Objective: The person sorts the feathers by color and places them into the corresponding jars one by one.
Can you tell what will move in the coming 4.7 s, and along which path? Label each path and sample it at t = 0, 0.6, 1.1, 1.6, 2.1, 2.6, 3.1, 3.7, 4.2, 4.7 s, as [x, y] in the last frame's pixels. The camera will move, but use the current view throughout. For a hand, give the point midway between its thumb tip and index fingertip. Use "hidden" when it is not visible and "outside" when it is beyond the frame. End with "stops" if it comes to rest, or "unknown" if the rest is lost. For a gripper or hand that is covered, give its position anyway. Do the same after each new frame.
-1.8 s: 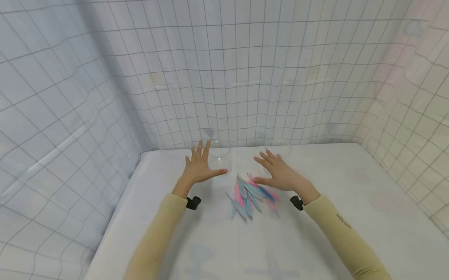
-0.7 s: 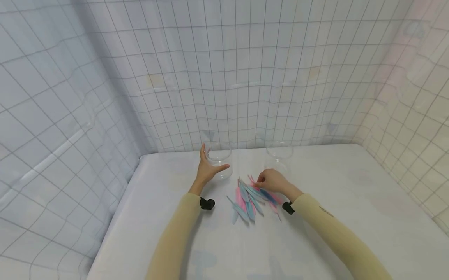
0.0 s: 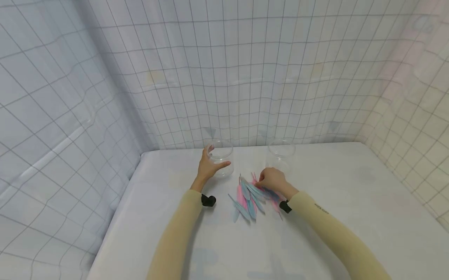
darker blue feather: [270, 193] [263, 185] [257, 177] [248, 167] [237, 150] [227, 143] [223, 148] [222, 165] stops
right hand: [251, 185] [251, 182] [245, 167] [241, 153] [233, 136] [227, 130] [224, 135] [222, 143] [229, 146] [237, 158]

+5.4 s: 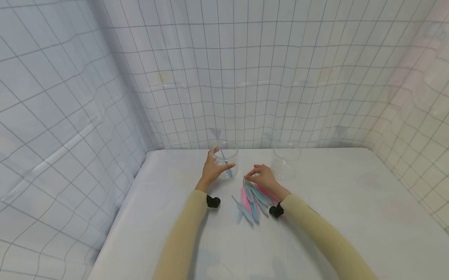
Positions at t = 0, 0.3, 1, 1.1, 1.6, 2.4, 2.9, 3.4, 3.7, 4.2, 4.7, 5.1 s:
light blue feather: [260, 195] [260, 195] [261, 194] [261, 194] [258, 186] [252, 173] [247, 162] [239, 146] [234, 141] [230, 146] [228, 165] [228, 165]
right hand: [239, 177] [239, 179] [241, 184] [241, 184] [240, 178] [236, 164] [232, 148] [228, 130] [229, 123] [227, 129] [228, 135] [234, 140]

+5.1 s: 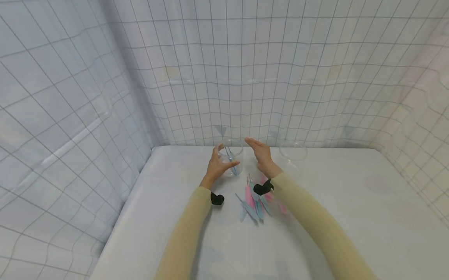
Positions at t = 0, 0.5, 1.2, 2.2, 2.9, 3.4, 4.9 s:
light blue feather: [268, 188] [268, 188] [268, 188] [268, 188] [269, 189] [266, 183] [243, 149]
right hand: [239, 139] [245, 150] [242, 169] [243, 181] [243, 180] [242, 175] [235, 128]

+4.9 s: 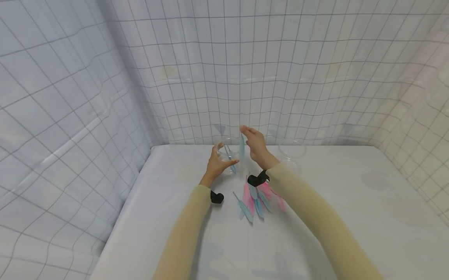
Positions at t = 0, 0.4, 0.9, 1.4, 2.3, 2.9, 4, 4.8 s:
light blue feather: [242, 148] [238, 142] [235, 141] [233, 163] [233, 163] hidden hidden hidden
right hand: [234, 127] [235, 120] [232, 122] [235, 129] [244, 149] [243, 169] [244, 178] [242, 177]

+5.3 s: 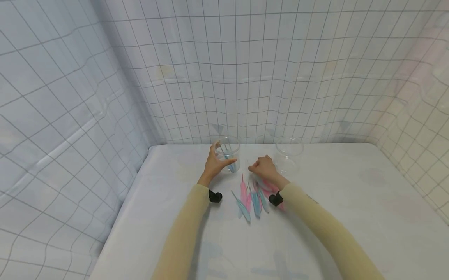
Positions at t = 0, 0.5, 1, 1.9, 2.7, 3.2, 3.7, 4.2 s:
light blue feather: [260, 181] [255, 172] [247, 158] [234, 150] [231, 163] hidden hidden hidden
right hand: [244, 168] [244, 161] [239, 143] [232, 132] [235, 160] [228, 185] [229, 196] [232, 201]

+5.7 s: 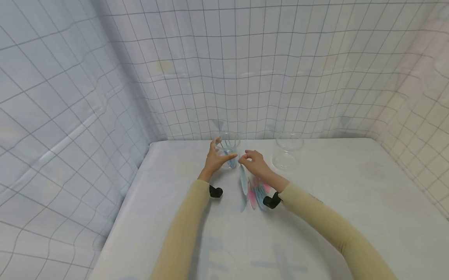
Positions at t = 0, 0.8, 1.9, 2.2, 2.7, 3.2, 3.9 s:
light blue feather: [243, 180] [238, 142] [231, 160] stops
light blue feather: [260, 198] [260, 198] [260, 198] [260, 198] [260, 198] [263, 200] [268, 195]
right hand: [233, 161] [237, 126] [240, 146] [243, 162] [245, 177] [245, 181] [243, 174]

